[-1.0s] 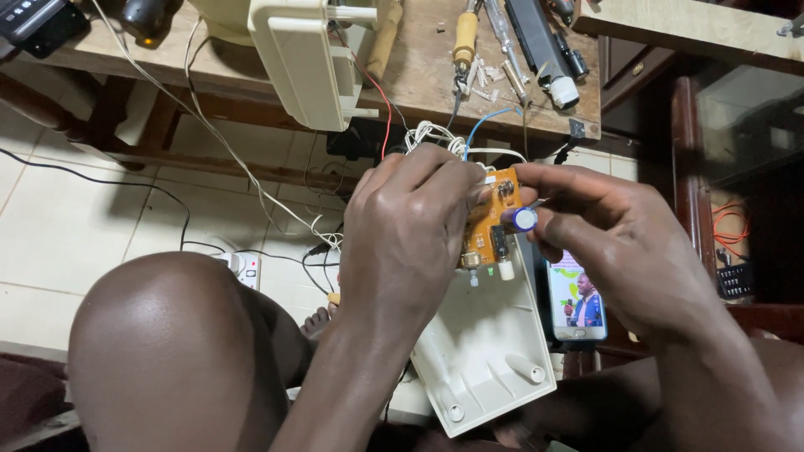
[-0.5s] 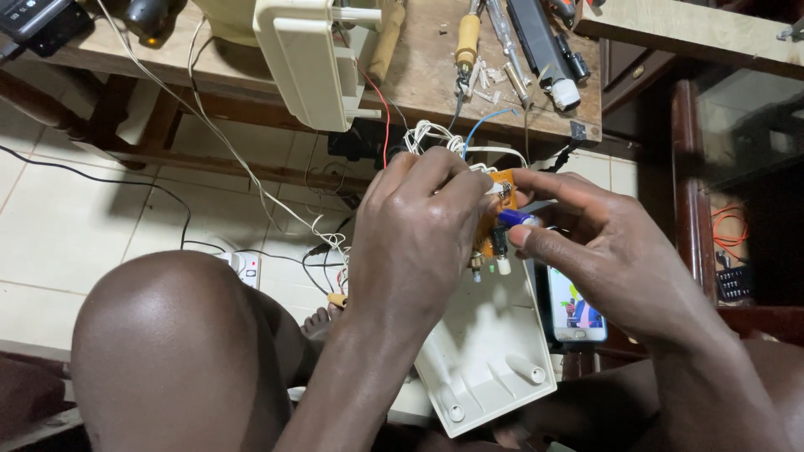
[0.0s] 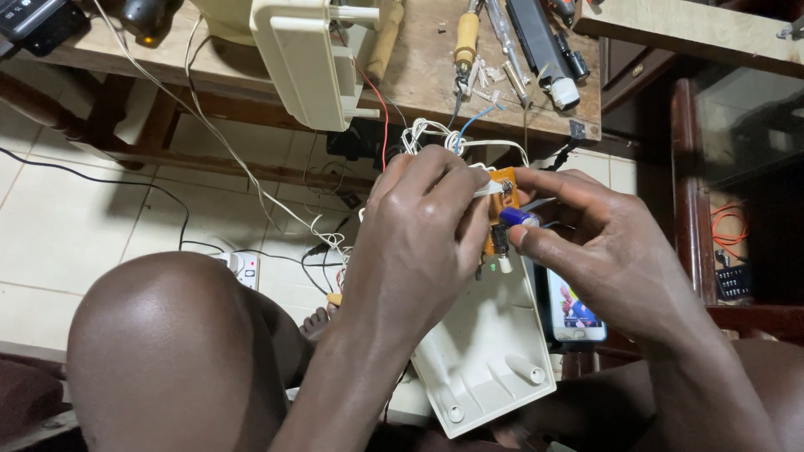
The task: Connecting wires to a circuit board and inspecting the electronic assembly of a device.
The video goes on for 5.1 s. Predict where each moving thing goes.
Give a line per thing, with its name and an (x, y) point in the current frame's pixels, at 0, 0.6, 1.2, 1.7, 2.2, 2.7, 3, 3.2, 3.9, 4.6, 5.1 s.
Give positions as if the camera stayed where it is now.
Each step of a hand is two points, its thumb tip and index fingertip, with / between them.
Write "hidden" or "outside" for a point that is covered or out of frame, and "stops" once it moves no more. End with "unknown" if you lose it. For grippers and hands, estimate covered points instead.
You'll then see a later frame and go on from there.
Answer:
orange circuit board: (498, 215) (497, 217) (498, 215) (493, 218) (487, 220) (485, 219) stops
left hand: (481, 198)/(487, 185) (472, 204)/(487, 184) (473, 205)/(486, 184) (471, 203)/(484, 190) (459, 209)/(473, 199) (457, 205)/(470, 203) (457, 207)/(466, 207) (457, 207)/(467, 205) (434, 207)/(449, 208) (463, 225)/(440, 199) (453, 223)/(444, 200)
right hand: (508, 233)/(508, 173) (512, 235)/(509, 176) (516, 236)/(510, 176) (516, 240)/(508, 177) (513, 243)/(499, 188) (507, 241)/(503, 183) (503, 243)/(505, 183) (502, 246)/(507, 183) (502, 242)/(504, 197) (507, 241)/(502, 207) (507, 240)/(503, 215)

